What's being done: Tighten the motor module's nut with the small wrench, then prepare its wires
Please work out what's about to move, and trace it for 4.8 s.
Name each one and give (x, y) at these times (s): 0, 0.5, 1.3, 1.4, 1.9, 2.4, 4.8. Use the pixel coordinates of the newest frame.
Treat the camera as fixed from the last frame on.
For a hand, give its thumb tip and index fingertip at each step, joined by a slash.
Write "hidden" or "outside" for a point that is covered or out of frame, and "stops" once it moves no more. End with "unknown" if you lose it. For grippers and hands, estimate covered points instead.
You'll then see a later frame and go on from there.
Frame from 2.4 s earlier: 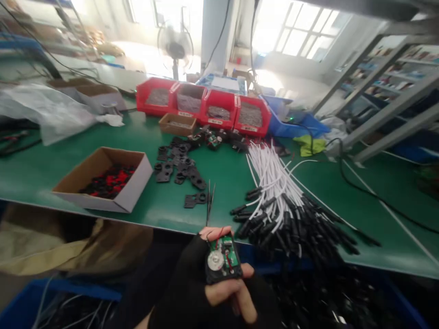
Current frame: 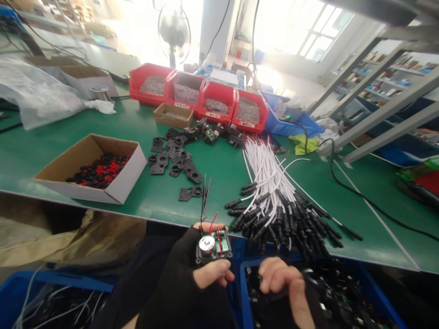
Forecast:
black motor module with green circuit board: (213, 248) (220, 269) (218, 279) (219, 279) (210, 253) (209, 233) (215, 264)
small silver wrench: (285, 288) hidden hidden hidden (278, 306) (272, 278) hidden
left hand: (231, 260)/(220, 230) (235, 308)/(228, 243) outside/(225, 252) outside/(225, 251) (227, 269)/(217, 232) (216, 231)/(219, 233) (237, 290)/(222, 241)
right hand: (233, 294)/(237, 273) (219, 295)/(220, 268) (218, 315)/(219, 281) (218, 317)/(218, 283) (267, 293)/(240, 271) (271, 279)/(260, 278) unknown

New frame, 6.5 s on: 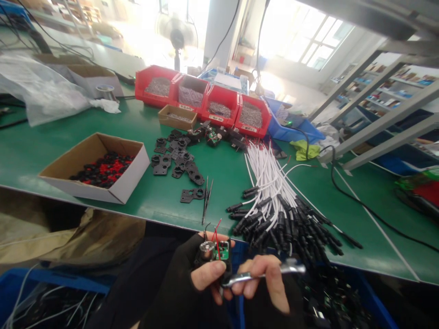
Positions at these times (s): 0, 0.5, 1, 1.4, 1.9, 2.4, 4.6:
black motor module with green circuit board: (215, 252) (214, 244) (210, 243) (215, 245) (211, 242) (211, 244) (224, 281)
small silver wrench: (263, 274) (275, 275) (254, 299) (243, 257) (252, 264) (264, 273) (256, 254)
left hand: (227, 257)/(227, 246) (223, 243)/(228, 242) (225, 243)/(215, 234) (223, 240)/(238, 258) (226, 242)/(221, 238) (227, 246)/(223, 241) (239, 272)/(238, 254)
right hand: (270, 259)/(254, 284) (289, 269)/(268, 275) (253, 286)/(236, 284) (252, 239)/(243, 267) unknown

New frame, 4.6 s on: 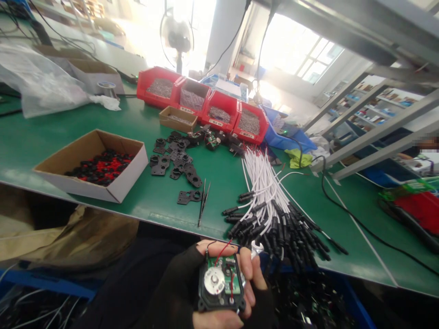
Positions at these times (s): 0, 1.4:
black motor module with green circuit board: (222, 281) (208, 250)
small silver wrench: (251, 257) (268, 290)
left hand: (236, 272)/(235, 255) (222, 256)/(219, 246)
right hand: (256, 258)/(244, 289) (262, 282)/(238, 299)

